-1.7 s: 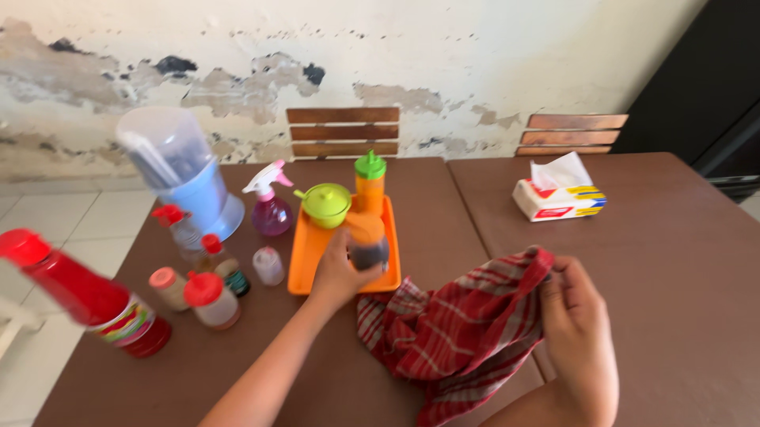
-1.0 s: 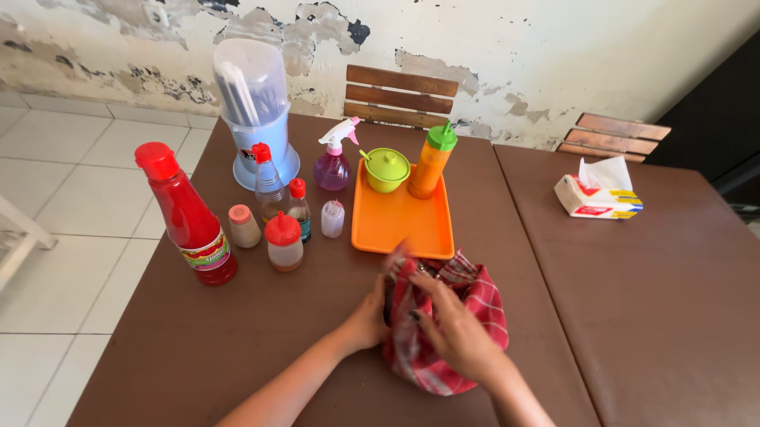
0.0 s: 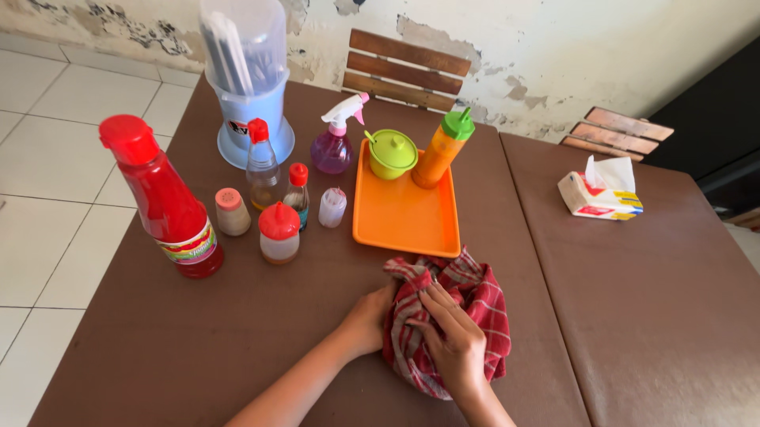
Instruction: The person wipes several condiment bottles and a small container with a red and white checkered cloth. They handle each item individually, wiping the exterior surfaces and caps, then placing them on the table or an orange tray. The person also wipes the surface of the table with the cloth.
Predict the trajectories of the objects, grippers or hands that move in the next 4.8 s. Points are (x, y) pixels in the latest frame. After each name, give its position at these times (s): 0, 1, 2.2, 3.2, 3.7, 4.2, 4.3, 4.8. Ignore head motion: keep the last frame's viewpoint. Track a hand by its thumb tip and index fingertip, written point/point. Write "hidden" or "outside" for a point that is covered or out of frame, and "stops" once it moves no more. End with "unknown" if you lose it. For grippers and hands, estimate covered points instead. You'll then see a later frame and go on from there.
red and white checkered cloth: (451, 320) (441, 312) (438, 308) (442, 314) (447, 314) (441, 316) (441, 316) (451, 310)
left hand: (414, 329)/(413, 284) (408, 329)/(406, 315) (416, 319)/(417, 293) (423, 315)/(426, 286) (408, 317)/(406, 292) (418, 331)/(418, 297) (420, 323)/(417, 294) (412, 327)/(398, 281)
right hand: (414, 320)/(424, 292) (420, 309)/(402, 280) (420, 302)/(412, 284) (439, 303)/(420, 271) (425, 290)/(424, 276) (427, 316)/(416, 271) (426, 311)/(417, 266) (477, 275)/(468, 271)

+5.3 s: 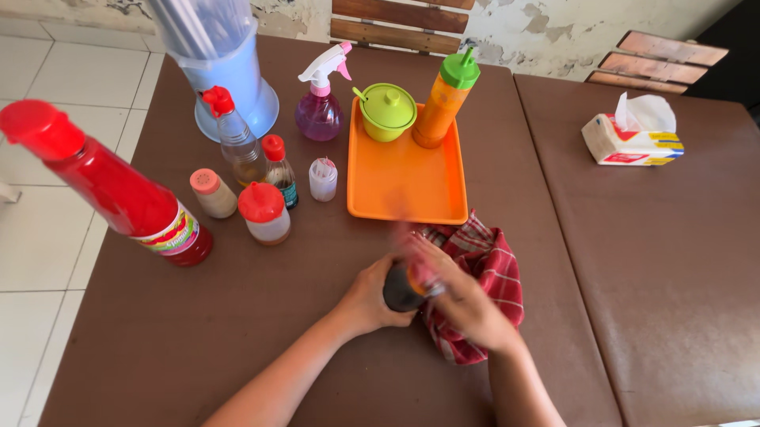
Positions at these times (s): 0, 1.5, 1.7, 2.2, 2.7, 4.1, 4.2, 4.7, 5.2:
dark sauce bottle with orange cap: (405, 285) (400, 288) (399, 283) (394, 290) (395, 290) (406, 289) (407, 291) (410, 281) (412, 270)
red and white checkered cloth: (473, 282) (472, 281) (473, 279) (474, 275) (475, 272) (463, 278) (461, 279) (463, 268) (467, 289)
left hand: (413, 313)/(406, 261) (408, 315)/(410, 264) (409, 312)/(412, 260) (413, 312)/(412, 268) (415, 315)/(413, 266) (406, 319)/(409, 267) (408, 321)/(413, 270) (416, 318)/(416, 270) (422, 301)/(407, 253)
right hand: (440, 285)/(431, 244) (427, 276)/(418, 278) (428, 271)/(425, 267) (417, 271)/(398, 255) (422, 268)/(402, 255) (452, 270)/(419, 242) (486, 247)/(452, 233) (429, 316)/(407, 259) (466, 253)/(460, 247)

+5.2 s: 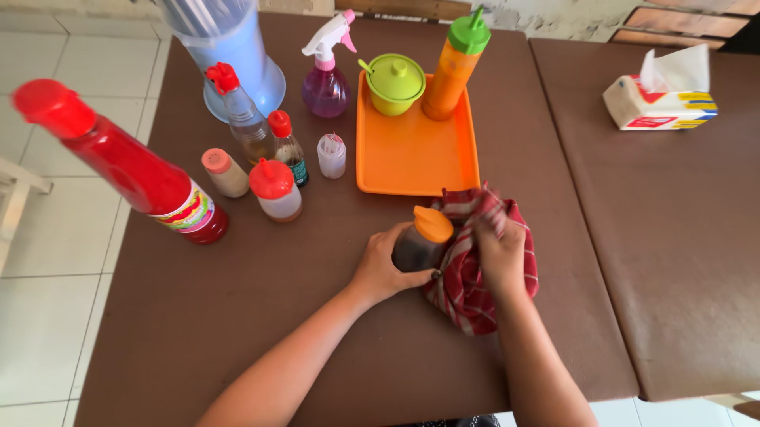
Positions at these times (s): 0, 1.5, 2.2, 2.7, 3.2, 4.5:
dark sauce bottle with orange cap: (420, 243) (441, 236) (447, 252) (464, 260) (454, 221) (463, 262)
red and white checkered cloth: (477, 261) (486, 289) (500, 304) (499, 312) (485, 288) (512, 275)
left hand: (431, 273)/(415, 226) (452, 281)/(416, 216) (453, 294)/(419, 222) (462, 304)/(436, 223) (443, 275)/(415, 192) (443, 306)/(481, 262)
right hand: (475, 224)/(470, 219) (509, 220)/(490, 174) (507, 252)/(488, 166) (517, 280)/(500, 219) (504, 208)/(500, 161) (527, 207)/(502, 167)

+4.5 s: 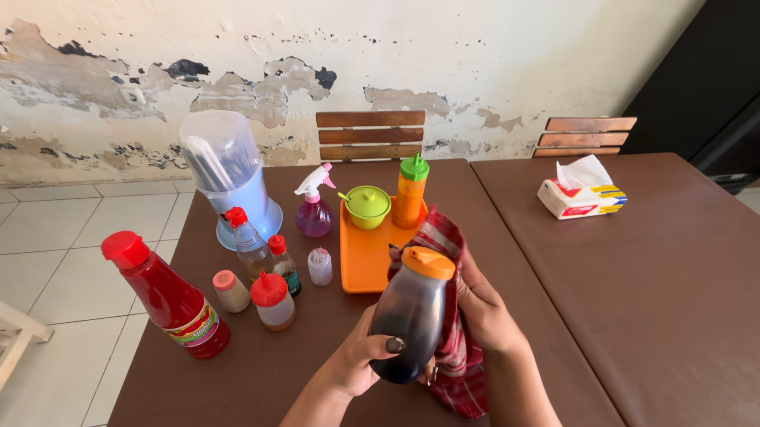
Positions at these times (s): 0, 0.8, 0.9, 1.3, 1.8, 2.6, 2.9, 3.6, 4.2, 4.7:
dark sauce bottle with orange cap: (411, 316) (408, 304) (409, 306) (429, 333) (399, 303) (401, 293) (404, 298) (407, 309) (396, 304) (400, 321)
red and white checkered cloth: (456, 326) (457, 350) (459, 350) (465, 358) (467, 332) (457, 323) (457, 324) (464, 327) (454, 333) (458, 329)
left hand: (396, 345)/(429, 317) (424, 346)/(386, 287) (422, 349)/(388, 289) (423, 380)/(435, 325) (397, 335)/(410, 297) (413, 330)/(394, 268) (417, 334)/(398, 272) (405, 332)/(421, 292) (411, 344)/(396, 289) (399, 354)/(414, 304)
right hand: (453, 273)/(434, 249) (456, 294)/(454, 250) (458, 295)/(454, 253) (436, 295)/(428, 253) (488, 255)/(483, 253) (449, 290)/(458, 273) (453, 294)/(460, 280) (461, 291)/(470, 280) (434, 299)/(447, 281) (440, 304)/(455, 285)

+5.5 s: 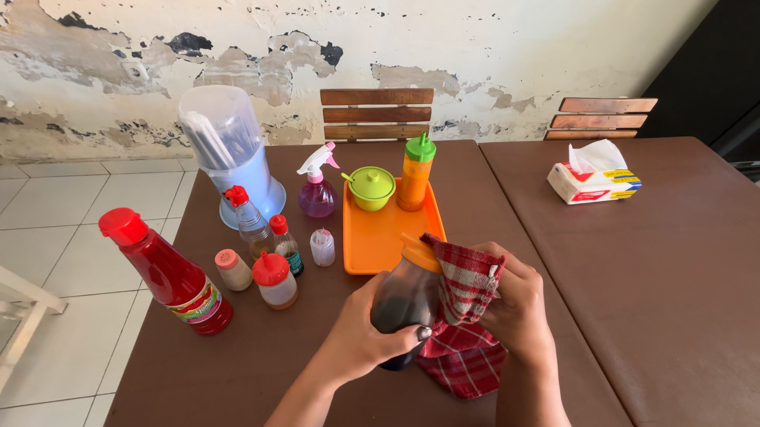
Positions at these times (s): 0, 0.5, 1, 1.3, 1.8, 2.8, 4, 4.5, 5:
dark sauce bottle with orange cap: (407, 301) (410, 312) (408, 303) (397, 297) (396, 314) (398, 320) (395, 279) (410, 320) (313, 277)
red and white checkered cloth: (462, 318) (474, 320) (468, 319) (456, 315) (463, 316) (455, 322) (452, 318) (479, 306) (418, 320)
left hand: (417, 333)/(416, 287) (397, 334)/(430, 316) (383, 302)/(421, 291) (403, 317)/(407, 276) (370, 309)/(424, 316) (357, 321)/(431, 316) (415, 321)/(391, 259) (403, 355)/(421, 288) (315, 318)/(329, 257)
right hand: (446, 290)/(458, 268) (458, 292)/(465, 269) (447, 277)/(454, 253) (438, 278)/(449, 257) (444, 279)/(457, 260) (434, 284)/(423, 279) (471, 249)/(453, 232) (540, 268)/(513, 211) (456, 242)/(435, 219)

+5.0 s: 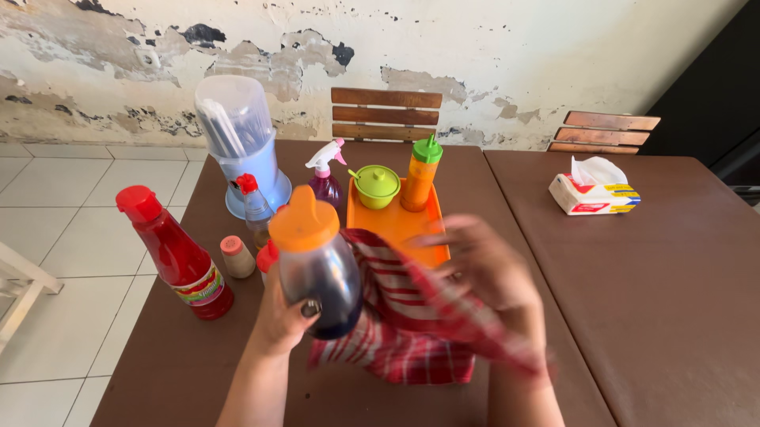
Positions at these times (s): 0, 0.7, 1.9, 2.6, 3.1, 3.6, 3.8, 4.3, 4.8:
dark sauce bottle with orange cap: (317, 267) (397, 267) (437, 284) (415, 253) (434, 252) (448, 267) (442, 278) (455, 267) (380, 299)
red and white checkered cloth: (416, 314) (431, 305) (424, 325) (406, 308) (395, 307) (410, 309) (403, 309) (410, 319) (414, 346)
left hand: (318, 305)/(332, 250) (416, 306)/(378, 249) (424, 322)/(419, 271) (400, 305)/(400, 287) (394, 295)/(400, 278) (403, 294)/(412, 286) (395, 289)/(405, 277) (402, 298)/(409, 289) (417, 319)/(377, 249)
right hand: (454, 240)/(435, 219) (463, 247)/(426, 249) (445, 299)/(442, 304) (431, 286)/(434, 244) (414, 288)/(432, 241) (424, 310)/(452, 268) (418, 317)/(443, 279) (434, 313)/(455, 280) (439, 303)/(419, 275)

